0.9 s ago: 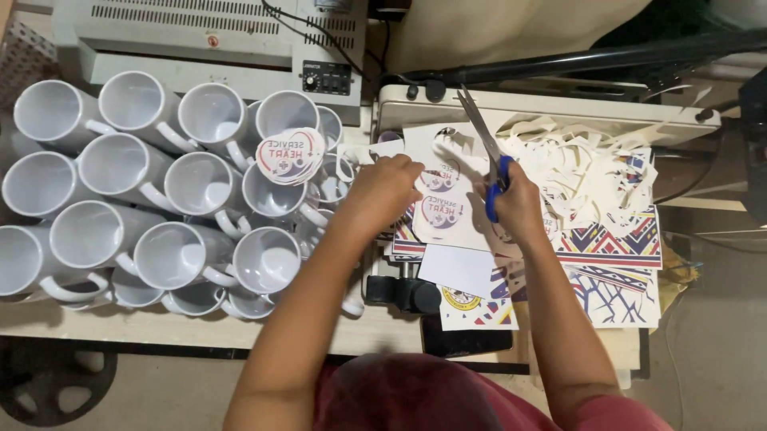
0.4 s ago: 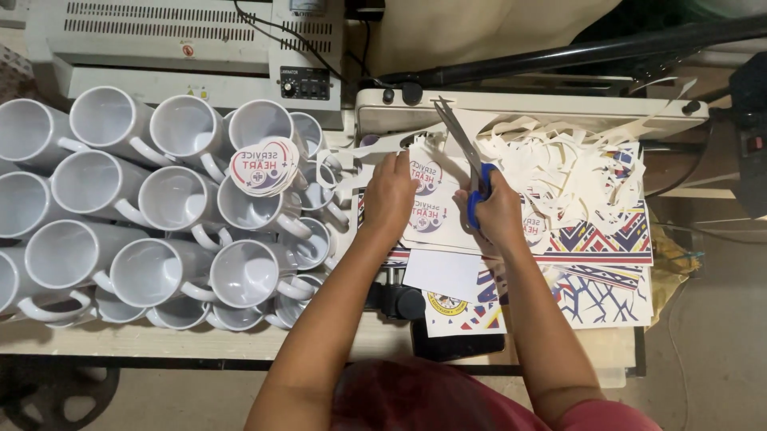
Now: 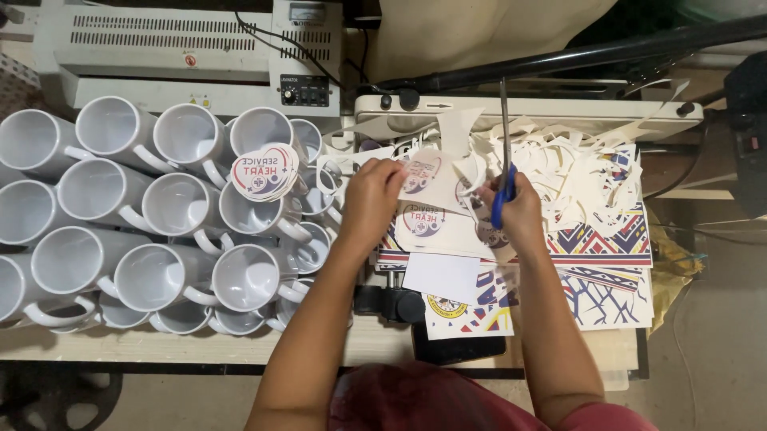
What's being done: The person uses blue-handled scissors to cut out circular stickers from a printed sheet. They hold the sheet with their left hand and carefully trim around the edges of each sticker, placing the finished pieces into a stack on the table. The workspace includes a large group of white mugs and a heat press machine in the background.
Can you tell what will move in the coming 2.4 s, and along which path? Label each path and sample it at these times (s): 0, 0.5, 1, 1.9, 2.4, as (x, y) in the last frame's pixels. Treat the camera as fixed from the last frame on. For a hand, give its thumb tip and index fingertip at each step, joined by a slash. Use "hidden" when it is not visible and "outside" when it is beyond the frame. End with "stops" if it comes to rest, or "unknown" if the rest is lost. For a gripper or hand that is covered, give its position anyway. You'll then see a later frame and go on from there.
blue-handled scissors: (505, 165) (486, 198) (437, 209) (440, 217) (446, 222)
white sheet with heart logo stickers: (434, 175) (406, 106) (445, 126) (419, 146) (414, 167)
left hand: (404, 173)/(402, 169) (337, 153)/(339, 153) (369, 156)/(370, 153) (382, 162)/(385, 159) (394, 174)/(395, 172)
right hand: (479, 189)/(493, 187) (463, 232)/(462, 212) (437, 260)/(421, 231) (442, 257)/(430, 244) (434, 242)/(437, 246)

